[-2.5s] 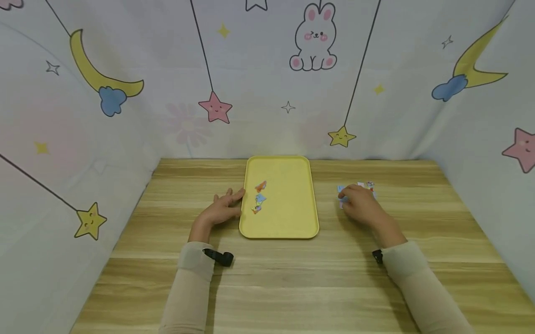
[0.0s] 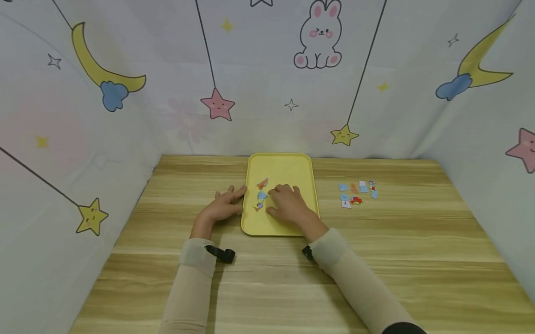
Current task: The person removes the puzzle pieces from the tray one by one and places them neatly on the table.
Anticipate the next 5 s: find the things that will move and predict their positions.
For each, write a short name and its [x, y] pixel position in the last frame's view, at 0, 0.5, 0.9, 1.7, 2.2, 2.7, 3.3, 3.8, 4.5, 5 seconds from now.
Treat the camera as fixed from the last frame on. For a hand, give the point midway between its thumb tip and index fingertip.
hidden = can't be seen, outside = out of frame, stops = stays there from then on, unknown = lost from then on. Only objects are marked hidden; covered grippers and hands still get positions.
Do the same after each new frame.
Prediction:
pair of blue and multicolored puzzle pieces: [261, 200] [261, 200] [259, 204] hidden hidden hidden hidden hidden [308, 197] [328, 195]
right hand: [263, 200] [254, 203] [249, 203] [251, 204] [252, 207] [257, 207] [270, 204] [278, 202] [300, 196] [321, 194]

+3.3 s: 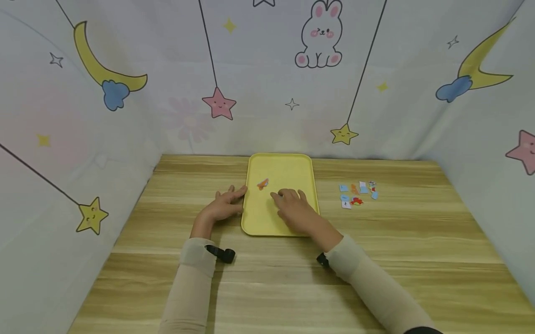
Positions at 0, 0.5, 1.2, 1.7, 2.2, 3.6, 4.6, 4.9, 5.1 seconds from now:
pair of blue and multicolored puzzle pieces: hidden hidden [309, 197] [328, 195] [345, 196] [362, 196] [363, 197] stops
right hand: [270, 203] [279, 202] [301, 196] [321, 194] [338, 193] [353, 195] [356, 198] stops

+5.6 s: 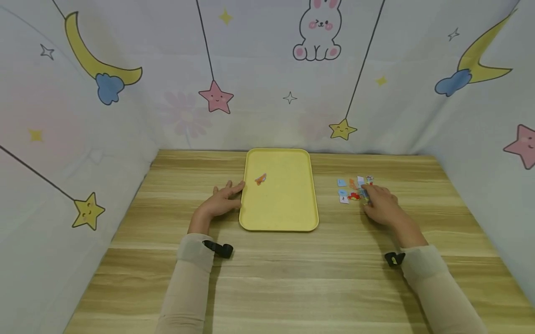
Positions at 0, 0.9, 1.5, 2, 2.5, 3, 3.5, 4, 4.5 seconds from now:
right hand: [357, 194] [312, 187] [294, 188] [283, 189] [274, 190] [262, 190] [256, 189] [251, 187] [249, 186]

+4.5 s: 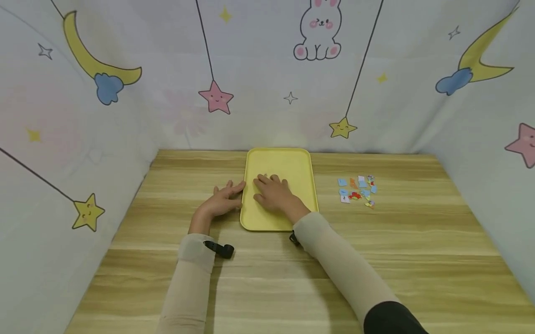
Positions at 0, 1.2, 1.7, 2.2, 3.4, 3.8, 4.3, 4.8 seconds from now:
orange-red puzzle piece: hidden [261, 194] [261, 197] [261, 201] hidden hidden [287, 197] [302, 197]
right hand: [249, 186] [256, 196] [258, 200] [256, 200] [262, 200] [269, 198] [281, 189] [295, 189]

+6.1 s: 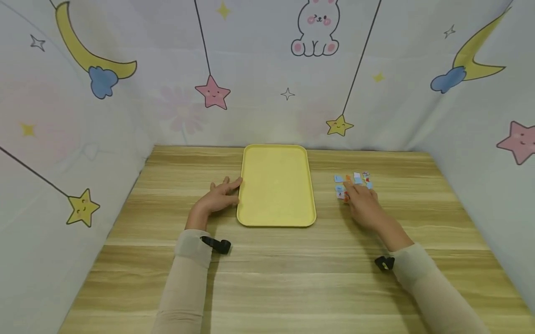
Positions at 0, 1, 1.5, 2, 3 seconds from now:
right hand: [339, 191] [350, 189] [360, 194] [356, 195] [347, 193]

